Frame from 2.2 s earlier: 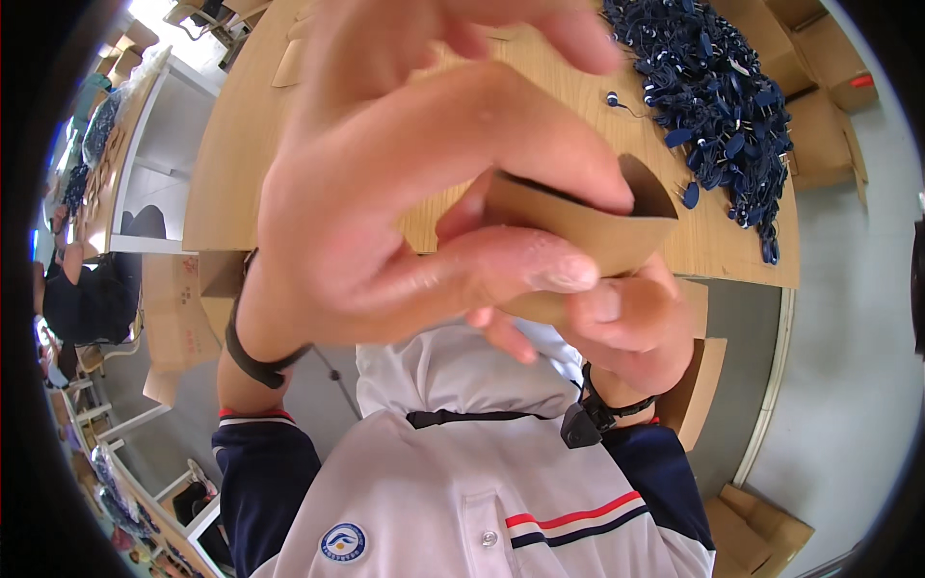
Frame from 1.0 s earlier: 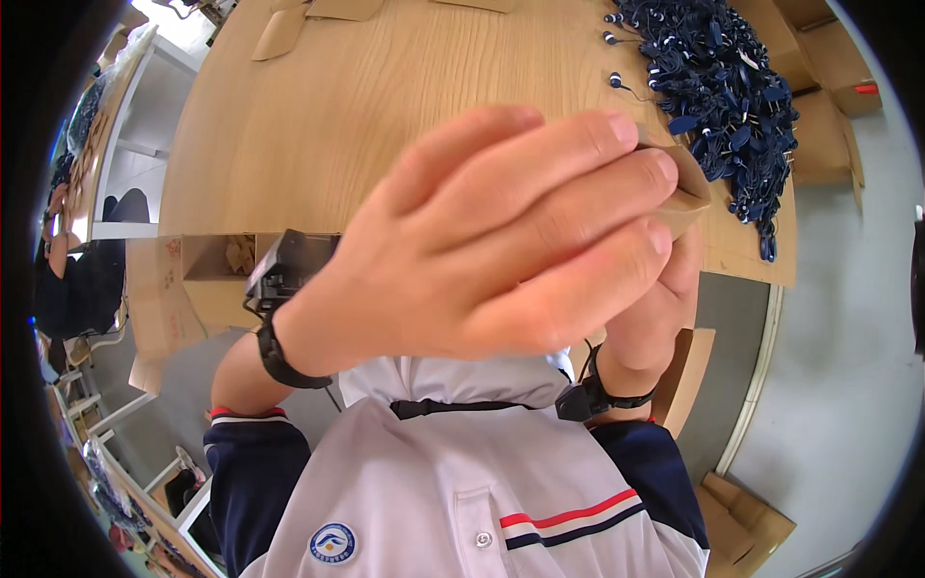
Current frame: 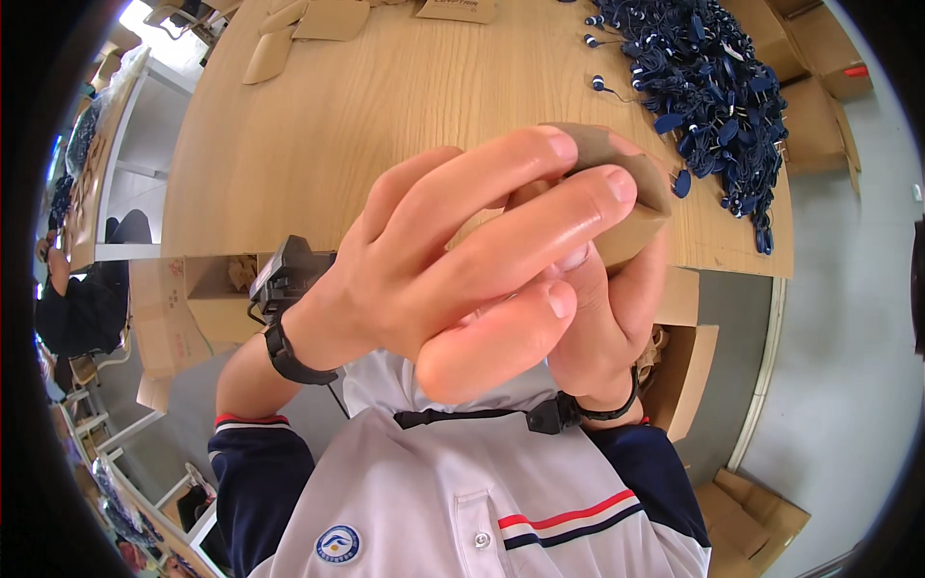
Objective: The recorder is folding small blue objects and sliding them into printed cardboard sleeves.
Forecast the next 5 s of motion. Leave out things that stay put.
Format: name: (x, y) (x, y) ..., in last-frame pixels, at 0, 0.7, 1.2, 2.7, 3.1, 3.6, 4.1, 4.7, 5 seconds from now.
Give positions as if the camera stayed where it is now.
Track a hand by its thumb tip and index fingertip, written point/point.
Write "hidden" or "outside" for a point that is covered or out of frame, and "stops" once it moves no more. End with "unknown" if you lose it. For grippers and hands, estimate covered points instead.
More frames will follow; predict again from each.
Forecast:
brown cardboard sleeve: (622, 199) (504, 201) (567, 199) (608, 324) (705, 306) hidden hidden hidden hidden
coiled blue earphones: hidden hidden hidden hidden hidden hidden (760, 134) (733, 120) (728, 103)
left hand: (568, 249)/(556, 272) (533, 215)/(527, 146) (571, 218)/(566, 177) (563, 376)/(600, 329) (602, 352)/(657, 209) (450, 241)/(455, 162) (438, 268)/(470, 215) (713, 98)/(726, 59) (676, 90)/(690, 59)
right hand: (549, 247)/(595, 129) (568, 220)/(579, 214) (586, 260)/(620, 236) (624, 409)/(543, 380) (705, 312)/(726, 274) (715, 256)/(733, 228) (769, 145)/(780, 109) (808, 118)/(780, 101) (804, 115)/(779, 100)

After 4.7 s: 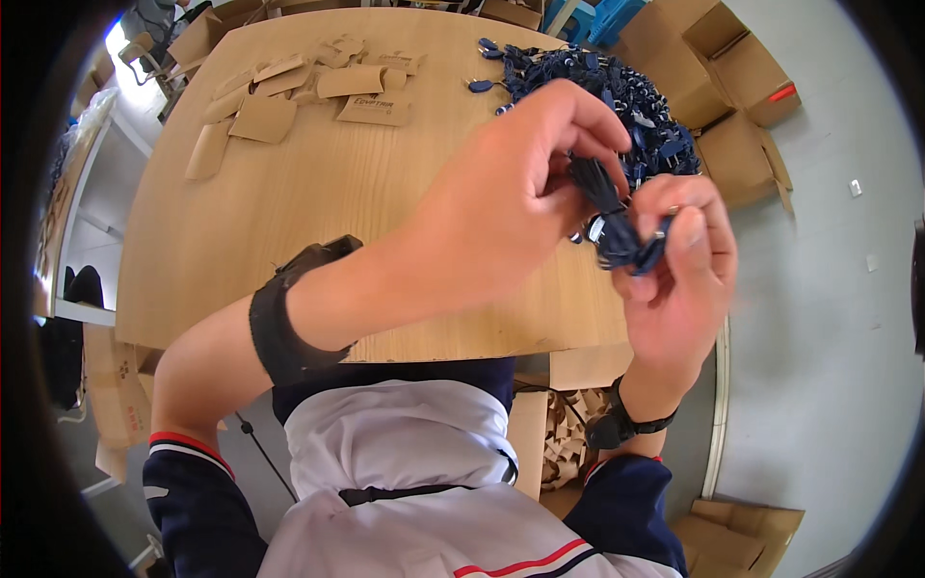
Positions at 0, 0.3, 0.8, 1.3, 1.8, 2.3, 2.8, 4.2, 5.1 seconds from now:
brown cardboard sleeve: (350, 81) (350, 81) (350, 81) (350, 81) (394, 165) (402, 320) (386, 355) (422, 274) (451, 388)
coiled blue earphones: (616, 220) (609, 205) (546, 263) (577, 186) (680, 89) (650, 319) (417, 351) hidden hidden
left hand: (598, 198)/(613, 153) (552, 206)/(570, 167) (514, 254)/(511, 240) (401, 147)/(418, 113) (399, 188)/(426, 148) (479, 346)/(466, 311) (473, 377)/(476, 320) (367, 281)/(465, 255) (367, 408)/(378, 385)
right hand: (693, 203)/(666, 189) (695, 194)/(669, 183) (531, 282)/(555, 224) (602, 171)/(612, 138) (709, 85)/(725, 61) (732, 374)/(794, 205) (463, 394)/(462, 281) (395, 375)/(394, 348) (442, 365)/(373, 354)

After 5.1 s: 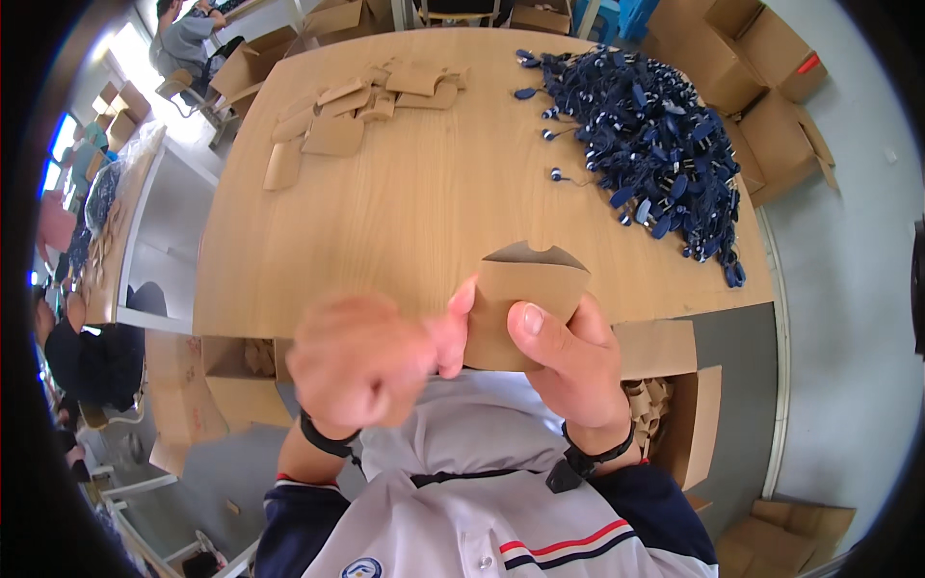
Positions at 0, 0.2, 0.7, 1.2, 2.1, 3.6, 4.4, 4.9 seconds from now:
brown cardboard sleeve: (523, 306) (512, 323) (518, 299) (545, 279) (480, 311) (510, 445) (712, 371) hidden
left hand: (451, 349)/(463, 322) (471, 298)/(475, 277) (503, 303)/(492, 292) (526, 338)/(529, 278) (503, 304)/(527, 237) (524, 441)/(532, 434) (628, 401)/(645, 346) (400, 370)/(407, 302)
right hand: (515, 301)/(459, 301) (491, 339)/(455, 351) (469, 323)/(484, 276) (516, 310)/(501, 289) (554, 296)/(541, 283) (538, 489)/(528, 452) (728, 400)/(714, 349) (702, 294)/(706, 276)

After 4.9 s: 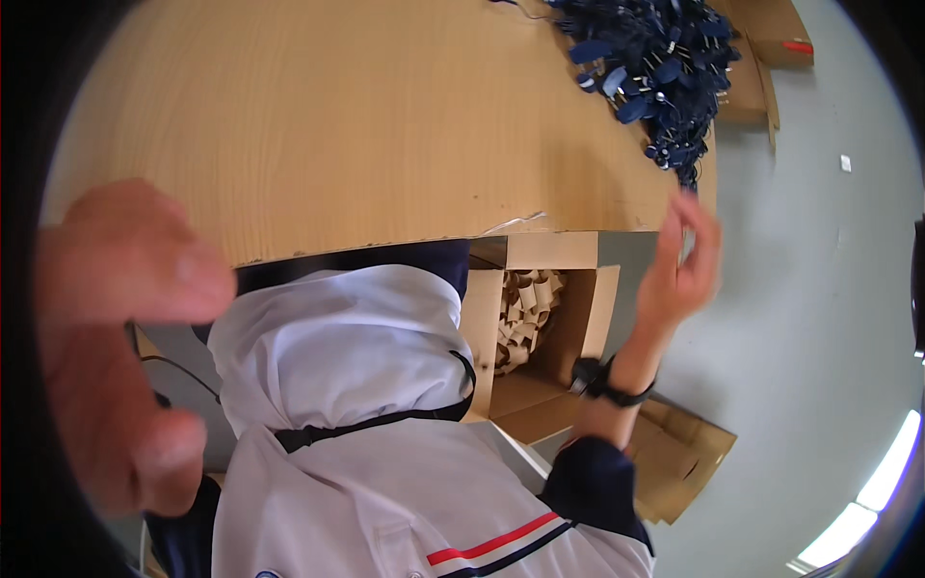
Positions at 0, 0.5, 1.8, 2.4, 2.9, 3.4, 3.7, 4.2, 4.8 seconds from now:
brown cardboard sleeve: hidden hidden hidden hidden (315, 62) (338, 345) (310, 340) (300, 288) (336, 342)
coiled blue earphones: hidden (770, 96) outside hidden hidden hidden hidden hidden hidden
right hand: (661, 213)/(674, 194) (754, 69)/(761, 51) outside unknown

